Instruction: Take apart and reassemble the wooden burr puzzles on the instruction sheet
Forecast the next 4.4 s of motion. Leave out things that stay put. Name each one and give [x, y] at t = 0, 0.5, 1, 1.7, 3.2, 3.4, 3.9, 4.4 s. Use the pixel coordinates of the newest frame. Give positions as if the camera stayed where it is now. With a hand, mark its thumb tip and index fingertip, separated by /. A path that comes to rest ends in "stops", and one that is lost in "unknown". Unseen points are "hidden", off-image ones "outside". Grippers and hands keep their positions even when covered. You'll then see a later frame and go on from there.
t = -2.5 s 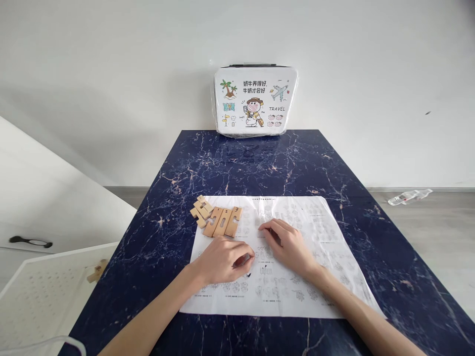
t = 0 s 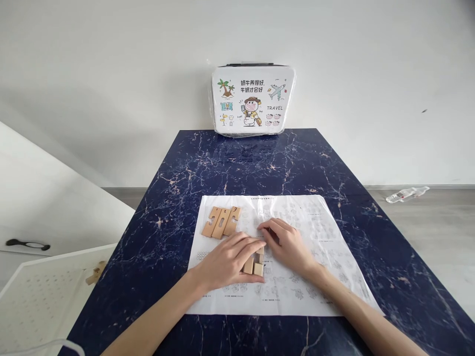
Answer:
small notched wooden block: [242, 263] [238, 253] [238, 241] [243, 222] [247, 237] [248, 236] [249, 236] [246, 224]
small notched wooden block: [259, 263] [257, 261] [257, 250] [263, 237] [254, 236] [254, 236] [255, 235] [237, 218]
small notched wooden block: [249, 264] [246, 255] stops
left hand: [267, 286]/[269, 242] [249, 281]/[250, 238] [249, 268]/[247, 225] [239, 224]/[249, 232] [246, 231]/[244, 252] [251, 234]/[252, 254] [253, 235]/[250, 257] [243, 224]/[239, 242]
right hand: [264, 229]/[259, 233] [257, 244]/[255, 237] [248, 265]/[250, 239] [254, 253]/[260, 223] [258, 241]/[251, 219] [256, 241]/[251, 221] [259, 242]/[250, 222] [251, 247]/[256, 218]

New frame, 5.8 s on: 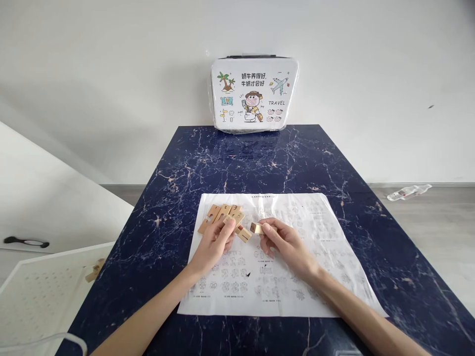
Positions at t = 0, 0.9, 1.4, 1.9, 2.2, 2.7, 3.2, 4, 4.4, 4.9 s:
small notched wooden block: [235, 219] [241, 227] [244, 229] [244, 230] [244, 229] [248, 237] [242, 237] [244, 243] [244, 232] [243, 236]
small notched wooden block: [242, 232] [245, 242] [246, 245] [247, 247] [246, 246] [249, 252] [251, 236] [257, 245] [249, 244] [256, 246]
small notched wooden block: [257, 228] [259, 239] [265, 246] [264, 234] [263, 233] [260, 244] [257, 247] [259, 254] [260, 242] [259, 239]
left hand: [235, 220]/[240, 236] [243, 226]/[240, 245] [244, 228]/[235, 247] [243, 226]/[237, 246] [242, 226]/[232, 245] [246, 235]/[237, 252] [244, 239]/[238, 251] [249, 251]/[245, 250] [241, 232]/[242, 242] [246, 239]/[245, 243]
right hand: [263, 226]/[257, 232] [259, 236]/[244, 236] [262, 238]/[254, 240] [264, 231]/[251, 216] [268, 234]/[255, 212] [260, 249]/[248, 225] [256, 254]/[255, 226] [251, 269]/[260, 234] [266, 240]/[252, 225] [262, 236]/[251, 228]

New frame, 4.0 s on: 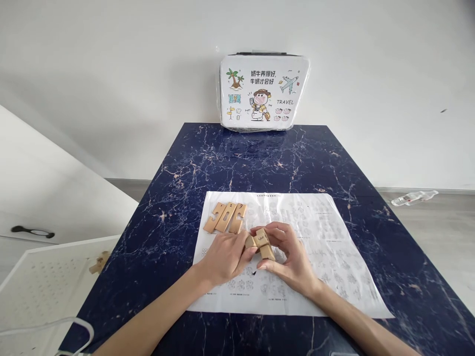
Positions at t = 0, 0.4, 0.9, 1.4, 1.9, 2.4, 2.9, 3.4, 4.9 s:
small notched wooden block: [251, 241] [251, 230] [249, 234] [249, 234] [250, 238] [252, 241] [249, 237] [251, 233] [295, 199]
small notched wooden block: [263, 243] [256, 242] [263, 244] [261, 244] [260, 241] [257, 252] [259, 250] [261, 251] [297, 202]
small notched wooden block: [266, 252] [268, 240] [266, 237] [260, 234] [262, 247] [262, 241] [264, 237] [267, 239] [300, 198]
left hand: [255, 249]/[250, 248] [248, 230]/[248, 240] [253, 237]/[251, 241] [252, 237]/[252, 237] [251, 237]/[249, 244] [247, 240]/[249, 236] [271, 266]/[264, 225] [270, 267]/[264, 223] [241, 223]/[230, 199]
right hand: [258, 267]/[267, 232] [274, 238]/[258, 223] [269, 234]/[257, 226] [270, 236]/[252, 224] [258, 254]/[257, 217] [253, 260]/[250, 230] [264, 238]/[251, 230] [271, 240]/[264, 234] [306, 199]/[307, 206]

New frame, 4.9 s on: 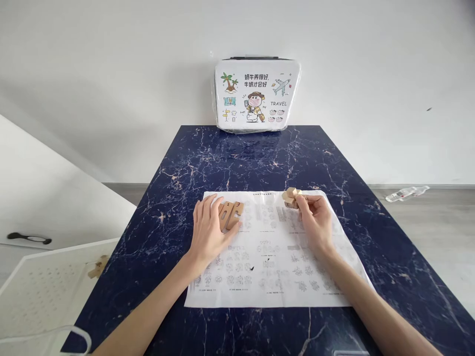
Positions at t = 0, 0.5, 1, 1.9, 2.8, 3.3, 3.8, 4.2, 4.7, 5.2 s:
flat notched wooden slat marked 3: [235, 215] [239, 217] [241, 219] [253, 215] [262, 207] [264, 212] [253, 222] [253, 225] stops
flat slotted wooden slat: [226, 214] [230, 218] [232, 218] [235, 220] [235, 220] [235, 219] [240, 221] [244, 225] [248, 229] [248, 226]
left hand: [238, 222]/[227, 198] [243, 229]/[238, 204] [235, 235]/[233, 197] [240, 238]/[234, 199] [242, 241]/[239, 203] [245, 241]/[237, 201] [247, 247]/[238, 199] [251, 253]/[244, 203] [255, 262]/[253, 208] [256, 257]/[250, 206]
right hand: [300, 196]/[301, 203] [300, 202]/[309, 199] [242, 236]/[239, 205] [249, 229]/[254, 201] [259, 212]/[252, 205] [264, 207]/[258, 215] [256, 220]/[254, 232] [255, 223]/[253, 235] [258, 218]/[261, 237] [260, 214]/[254, 230]

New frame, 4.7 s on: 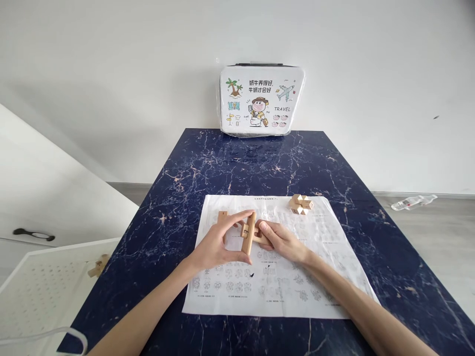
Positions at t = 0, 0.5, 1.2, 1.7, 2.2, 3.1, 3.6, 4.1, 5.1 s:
flat notched wooden slat marked 3: [255, 234] [255, 233] [248, 226] [244, 227] [243, 229] [249, 210] [248, 213] [254, 214] [252, 215]
flat slotted wooden slat: [249, 233] [249, 231] [243, 227] [248, 229] [248, 230] [255, 211] [250, 210] [248, 210] [243, 211]
flat notched wooden slat: [222, 219] [222, 219] [222, 219] [222, 219] [222, 219] [222, 219] [220, 227] [224, 214] [233, 207]
left hand: [255, 268]/[255, 213] [256, 263]/[252, 211] [253, 256]/[244, 206] [257, 261]/[248, 209] [258, 263]/[249, 209] [226, 215]/[217, 208] [229, 221]/[217, 225] [221, 205]/[218, 215] [233, 214]/[241, 227]
right hand: [259, 223]/[262, 243] [261, 218]/[255, 235] [258, 222]/[254, 233] [257, 223]/[252, 234] [256, 226]/[248, 234] [263, 215]/[256, 216] [261, 215]/[258, 219] [260, 215]/[258, 224] [256, 220]/[253, 220]

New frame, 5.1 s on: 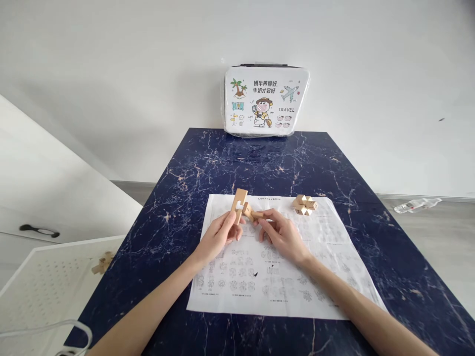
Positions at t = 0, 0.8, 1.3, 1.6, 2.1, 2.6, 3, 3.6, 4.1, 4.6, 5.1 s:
flat notched wooden slat marked 3: [256, 215] [253, 216] [252, 215] [252, 217] [252, 218] [253, 216] [255, 214] [261, 201] [245, 220] [243, 224] [243, 224]
flat slotted wooden slat: [247, 210] [244, 210] [243, 211] [246, 213] [245, 212] [246, 210] [246, 208] [263, 196] [247, 213] stops
flat notched wooden slat: [238, 206] [243, 208] [248, 210] [250, 215] [250, 221] [252, 217] [255, 214] [269, 204] [254, 229] [252, 233] [251, 232]
left hand: [238, 212]/[245, 226] [238, 214]/[244, 232] [240, 215]/[244, 233] [242, 219]/[250, 235] [247, 225]/[241, 249] [247, 220]/[250, 237] [247, 218]/[251, 233] [245, 217]/[247, 228] [258, 242]/[242, 206] [257, 242]/[249, 212] [258, 239]/[249, 212]
right hand: [260, 219]/[257, 219] [259, 222]/[258, 224] [258, 224]/[257, 225] [258, 223]/[260, 226] [257, 226]/[259, 228] [259, 224]/[261, 227] [262, 222]/[264, 225] [276, 206]/[278, 214] [265, 221]/[266, 227] [259, 226]/[265, 234] [259, 224]/[267, 233]

